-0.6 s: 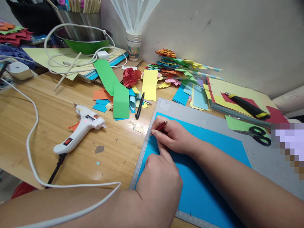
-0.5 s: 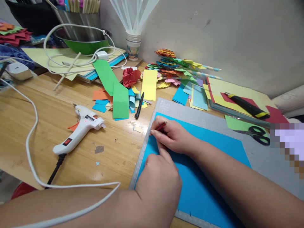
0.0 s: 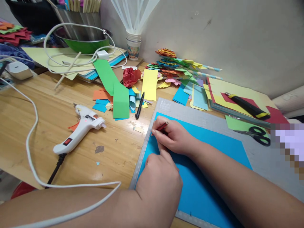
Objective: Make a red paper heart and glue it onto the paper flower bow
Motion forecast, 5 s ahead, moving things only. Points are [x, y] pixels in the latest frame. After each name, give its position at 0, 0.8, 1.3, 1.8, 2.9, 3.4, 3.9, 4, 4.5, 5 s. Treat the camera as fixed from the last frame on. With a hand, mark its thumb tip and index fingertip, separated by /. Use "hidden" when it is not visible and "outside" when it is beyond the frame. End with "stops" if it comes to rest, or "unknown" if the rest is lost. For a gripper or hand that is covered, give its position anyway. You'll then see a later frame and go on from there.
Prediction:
large blue paper sheet: [195, 170] [195, 168] [196, 166] [204, 169] [204, 169] [237, 225] outside [210, 204] [213, 199] [212, 179]
red pencil: [161, 128] [162, 127] [171, 115] [239, 162] outside outside outside outside outside outside
left hand: [170, 170]/[165, 154] [169, 168]/[164, 156] [168, 166]/[167, 150] [157, 189]/[158, 163] outside/[223, 227] outside [171, 208]/[177, 195] [148, 187]/[146, 163] outside outside/[177, 217]
right hand: [153, 132]/[155, 135] [153, 132]/[157, 135] [162, 115]/[164, 119] [229, 164]/[210, 154] outside [292, 220]/[269, 205] outside/[274, 223] outside/[267, 227] outside outside

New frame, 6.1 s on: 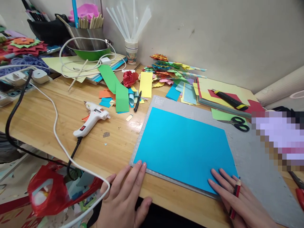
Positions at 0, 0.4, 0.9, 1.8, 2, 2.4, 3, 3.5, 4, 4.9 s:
left hand: [148, 193]/[147, 167] [148, 193]/[147, 166] [150, 191]/[147, 167] [149, 192]/[146, 167] [148, 193]/[146, 167] [151, 194]/[146, 167] [153, 158]/[152, 155] [154, 161]/[155, 150] stops
right hand: [229, 203]/[209, 183] [229, 203]/[209, 182] [229, 200]/[208, 181] [229, 200]/[208, 182] [227, 199]/[209, 180] [225, 198]/[208, 179] [223, 200]/[210, 180] [229, 199]/[210, 183] [231, 198]/[211, 183] [235, 201]/[212, 184]

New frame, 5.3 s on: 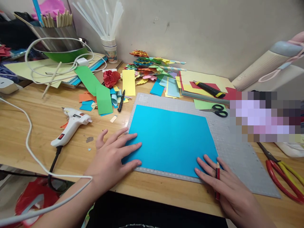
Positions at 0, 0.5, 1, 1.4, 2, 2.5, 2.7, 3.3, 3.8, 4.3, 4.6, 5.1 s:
red pencil: [218, 181] [199, 159] [141, 132] stops
left hand: [139, 160]/[142, 146] [139, 159]/[142, 147] [138, 159]/[138, 155] [138, 160]/[139, 155] [138, 160]/[138, 155] [138, 160]/[138, 155] [128, 162]/[132, 158] [116, 177]/[125, 163] stops
right hand: [217, 184]/[196, 171] [188, 169]/[179, 156] [131, 143]/[129, 129] [131, 145]/[130, 134] [129, 146]/[131, 136] [130, 146]/[132, 136] [129, 148]/[133, 139] [127, 151]/[132, 138] [128, 149]/[128, 127] [128, 149]/[128, 127] [128, 149]/[129, 132] [129, 150]/[131, 135]

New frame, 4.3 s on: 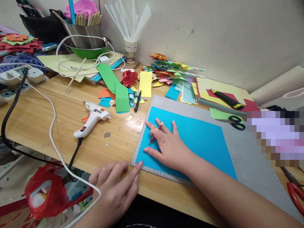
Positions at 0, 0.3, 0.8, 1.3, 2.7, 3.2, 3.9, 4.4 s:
red pencil: [157, 132] [156, 132] [157, 133] [156, 133] [157, 133] [158, 133] [158, 133] [162, 129]
left hand: [131, 173]/[141, 163] [132, 174]/[141, 163] [132, 173]/[141, 163] [131, 173]/[141, 162] [130, 173]/[141, 161] [131, 172]/[141, 161] [132, 173]/[141, 162] [145, 148]/[150, 136]
right hand: [144, 148]/[145, 126] [144, 148]/[145, 131] [145, 150]/[146, 135] [145, 149]/[145, 133] [145, 149]/[145, 128] [145, 149]/[145, 129] [145, 149]/[146, 132] [155, 138]/[150, 123]

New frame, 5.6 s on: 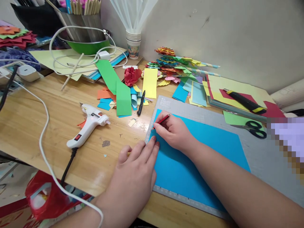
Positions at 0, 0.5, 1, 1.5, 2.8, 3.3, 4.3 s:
large blue paper sheet: [196, 158] [195, 158] [195, 159] [195, 160] [202, 159] stops
red pencil: [161, 122] [160, 124] [163, 123] [161, 124] [212, 205] stops
left hand: [152, 161]/[159, 145] [152, 162]/[159, 146] [151, 163]/[158, 146] [152, 162]/[158, 145] [180, 180]/[161, 144] stops
right hand: [154, 125]/[156, 127] [154, 127]/[156, 130] [155, 126]/[157, 130] [155, 127]/[157, 131] [202, 202]/[203, 208] [200, 199]/[203, 208] [198, 200]/[202, 209]

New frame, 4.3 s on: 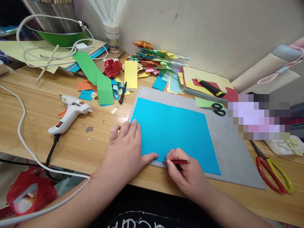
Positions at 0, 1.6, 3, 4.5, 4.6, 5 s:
large blue paper sheet: [171, 133] [171, 133] [237, 128] [201, 108] [198, 113] [184, 116]
red pencil: [177, 162] [257, 190] [301, 183] hidden hidden [229, 113]
left hand: [155, 152]/[140, 125] [154, 152]/[140, 126] [158, 152]/[164, 129] [182, 116]/[176, 121] [177, 115]/[171, 114] [153, 110]/[154, 107]
right hand: [168, 162]/[170, 167] [240, 186]/[233, 174] [266, 169]/[287, 193] [182, 143]/[172, 127] [178, 143]/[169, 125] [167, 136]/[159, 121]

